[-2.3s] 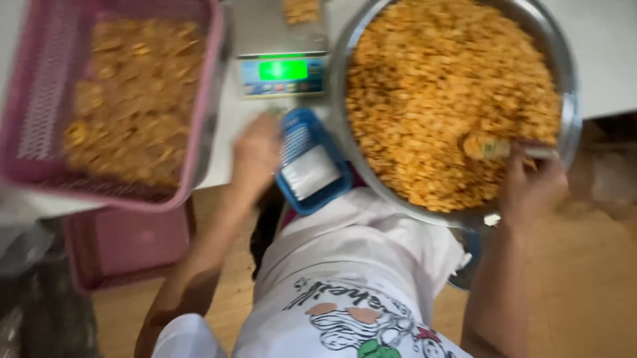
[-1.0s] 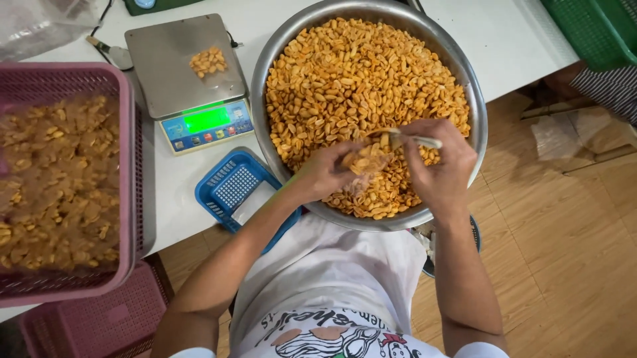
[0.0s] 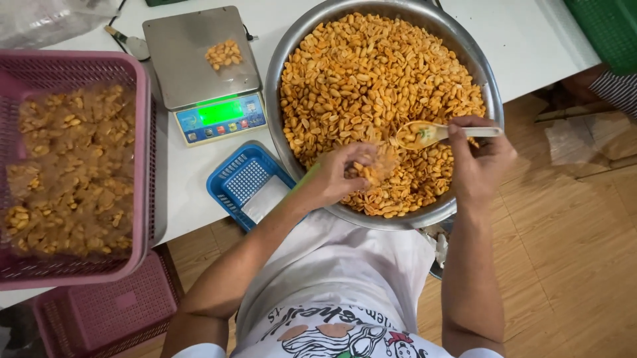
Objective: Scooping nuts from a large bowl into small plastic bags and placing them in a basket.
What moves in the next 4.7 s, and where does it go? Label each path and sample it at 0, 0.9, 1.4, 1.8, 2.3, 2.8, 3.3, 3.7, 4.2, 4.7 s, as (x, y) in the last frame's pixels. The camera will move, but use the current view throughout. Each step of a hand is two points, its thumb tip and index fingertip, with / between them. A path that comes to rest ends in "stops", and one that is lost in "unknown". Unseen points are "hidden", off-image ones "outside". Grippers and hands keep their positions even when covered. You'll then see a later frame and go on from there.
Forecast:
white plastic spoon: (443, 132) (433, 157) (431, 159) (426, 159) (424, 148) (422, 153) (414, 138) (438, 135) (437, 148) (412, 158)
small clear plastic bag: (225, 58) (225, 58) (180, 69) hidden hidden hidden hidden hidden hidden hidden
small clear plastic bag: (372, 167) (193, 56) (181, 56) (181, 56) (181, 56) (181, 56) (181, 56) (181, 56) (181, 56) (184, 52)
small clear plastic bag: hidden hidden hidden hidden hidden (315, 161) (376, 167) (390, 164) (294, 56) (222, 43)
left hand: (370, 184)/(376, 148) (197, 48)/(197, 50) (154, 56)/(152, 53) (136, 74)/(112, 69) (266, 190)/(261, 190) (326, 171)/(328, 166) (380, 168)/(380, 153) (390, 179)/(397, 148) (278, 45)/(278, 45) (174, 56)/(175, 57)
right hand: (447, 125)/(452, 120) (441, 151)/(444, 147) (438, 150)/(442, 149) (434, 150)/(438, 147) (426, 140)/(422, 139) (415, 150)/(418, 146) (419, 137)/(417, 136) (442, 132)/(447, 131) (448, 140)/(452, 138) (419, 150)/(419, 148)

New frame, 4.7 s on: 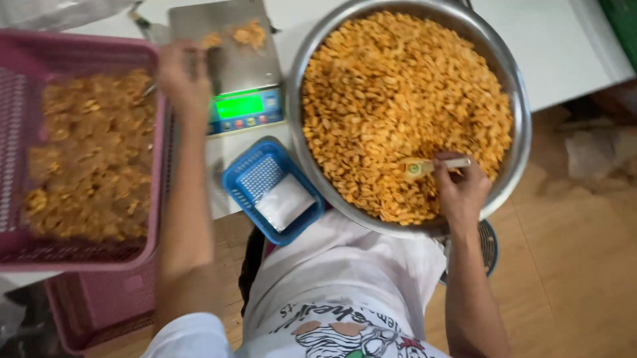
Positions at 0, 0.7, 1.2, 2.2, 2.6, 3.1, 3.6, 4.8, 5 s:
white plastic spoon: (432, 166) (466, 161) (486, 160) (434, 152) (443, 161) (445, 147) (493, 141) (450, 152) (426, 161)
small clear plastic bag: (207, 44) (393, 182) (296, 136) hidden hidden hidden hidden hidden hidden
small clear plastic bag: (247, 36) (247, 36) (247, 36) (247, 36) (247, 36) (247, 36) (247, 36) (360, 150) (368, 170)
small clear plastic bag: hidden hidden hidden hidden (339, 159) (404, 164) (406, 167) (193, 40) (193, 40)
left hand: (197, 47)/(197, 49) (380, 207)/(393, 164) (294, 138)/(299, 138) (273, 177)/(272, 177) (346, 171)/(345, 169) (404, 176)/(401, 147) (411, 171)/(414, 164) (366, 171)/(359, 134) (376, 194)/(378, 156)
right hand: (440, 159)/(440, 156) (481, 152)/(484, 154) (499, 153)/(508, 152) (426, 153)/(427, 150) (436, 158)/(440, 154) (446, 147)/(445, 146) (509, 139)/(510, 136) (458, 147)/(461, 143) (433, 155)/(435, 150)

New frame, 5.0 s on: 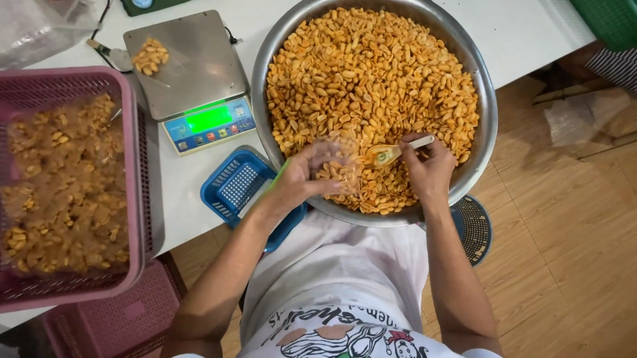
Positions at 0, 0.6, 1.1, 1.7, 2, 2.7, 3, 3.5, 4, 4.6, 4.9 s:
white plastic spoon: (398, 150) (427, 137) (433, 134) (437, 139) (425, 154) (412, 149) (412, 146) (399, 134) (449, 126) (406, 155) (403, 155)
small clear plastic bag: (338, 167) (370, 169) (362, 176) (257, 156) (108, 190) hidden hidden hidden hidden hidden hidden
small clear plastic bag: (152, 59) (152, 59) (152, 59) (152, 59) (152, 59) (152, 59) (152, 59) (152, 59) (152, 59) (152, 59) (192, 81)
small clear plastic bag: hidden hidden hidden hidden hidden (248, 170) (318, 163) (372, 161) (358, 157) (216, 60) (216, 60)
left hand: (347, 189)/(345, 152) (364, 192)/(368, 152) (365, 195)/(366, 157) (240, 171)/(243, 169) (124, 174)/(100, 179) (241, 184)/(243, 172) (320, 170)/(323, 171) (369, 172)/(367, 145) (357, 158)/(361, 154) (162, 71)/(134, 55) (156, 73)/(148, 63)
right hand: (404, 144)/(405, 138) (434, 127)/(440, 124) (445, 124)/(453, 122) (446, 131)/(453, 131) (438, 146)/(438, 141) (406, 150)/(406, 143) (408, 142)/(411, 137) (408, 135)/(402, 137) (463, 117)/(470, 115) (411, 151)/(407, 148) (408, 151)/(407, 147)

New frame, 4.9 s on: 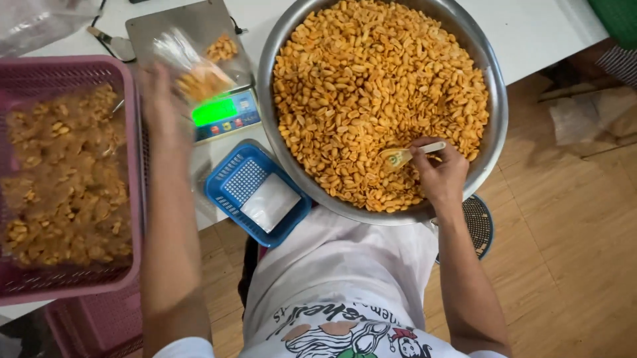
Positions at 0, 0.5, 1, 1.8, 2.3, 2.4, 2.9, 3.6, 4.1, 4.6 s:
white plastic spoon: (410, 153) (451, 137) (453, 135) (443, 134) (428, 161) (425, 163) (425, 128) (416, 147) (413, 123) (451, 117)
small clear plastic bag: (195, 74) (377, 172) (383, 165) (378, 180) (81, 225) (89, 223) (109, 220) stops
small clear plastic bag: hidden hidden hidden hidden hidden hidden (266, 196) (344, 158) (381, 147) (372, 158)
left hand: (158, 65)/(150, 54) (371, 191)/(378, 151) (377, 188)/(383, 147) (377, 204)/(380, 161) (112, 214)/(112, 223) (134, 210)/(99, 216) (258, 186)/(255, 185) (343, 161)/(340, 159) (380, 163)/(378, 134) (372, 155)/(372, 147)
right hand: (415, 149)/(414, 145) (458, 130)/(464, 125) (465, 125)/(469, 124) (457, 126)/(461, 123) (445, 154)/(438, 148) (440, 153)/(437, 148) (425, 123)/(424, 128) (413, 147)/(415, 140) (422, 124)/(419, 123) (458, 105)/(466, 101)

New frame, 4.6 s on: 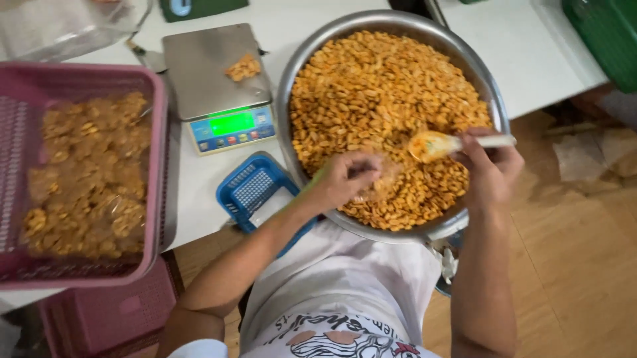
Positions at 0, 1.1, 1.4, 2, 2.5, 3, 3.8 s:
white plastic spoon: (456, 144) (435, 176) (457, 144) (422, 172) (418, 155) (448, 144) (426, 186)
small clear plastic bag: (244, 70) (123, 143) hidden hidden hidden hidden hidden
small clear plastic bag: (380, 177) (197, 70) stops
small clear plastic bag: hidden hidden hidden (314, 174) (380, 175) (387, 175) (234, 70)
left hand: (380, 175)/(380, 167) (142, 130)/(132, 135) (280, 204)/(266, 188) (310, 184)/(313, 183) (370, 184)/(369, 179) (386, 190)/(390, 163) (192, 84)/(192, 82)
right hand: (463, 134)/(471, 131) (446, 171)/(447, 165) (464, 139)/(462, 137) (416, 172)/(415, 166) (419, 151)/(421, 149) (453, 137)/(461, 134) (435, 182)/(436, 177)

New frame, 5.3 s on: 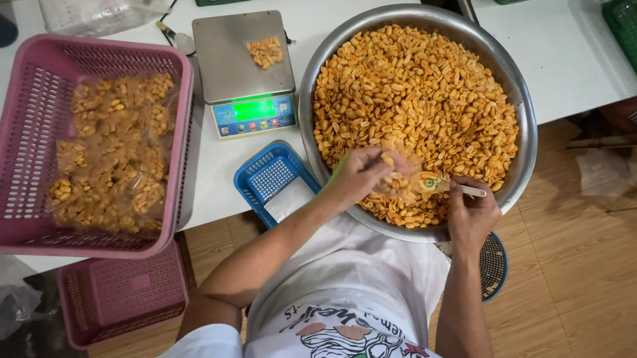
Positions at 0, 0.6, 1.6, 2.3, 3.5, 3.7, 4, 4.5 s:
white plastic spoon: (448, 185) (447, 186) (448, 185) (492, 172) (452, 153) (463, 149) (478, 146) (485, 161)
small clear plastic bag: (398, 173) (420, 183) (363, 159) hidden hidden hidden hidden hidden
small clear plastic bag: hidden hidden hidden hidden (407, 172) (415, 173) (418, 172) (359, 117)
left hand: (393, 169)/(406, 166) (420, 180)/(422, 164) (361, 152)/(359, 146) (298, 198)/(281, 174) (406, 180)/(409, 160) (409, 186)/(416, 159) (408, 182)/(423, 161) (355, 120)/(355, 107)
right hand: (457, 181)/(459, 179) (457, 182)/(459, 178) (457, 183)/(456, 180) (510, 166)/(507, 159) (450, 151)/(450, 149) (470, 146)/(472, 141) (480, 137)/(484, 133) (497, 155)/(500, 151)

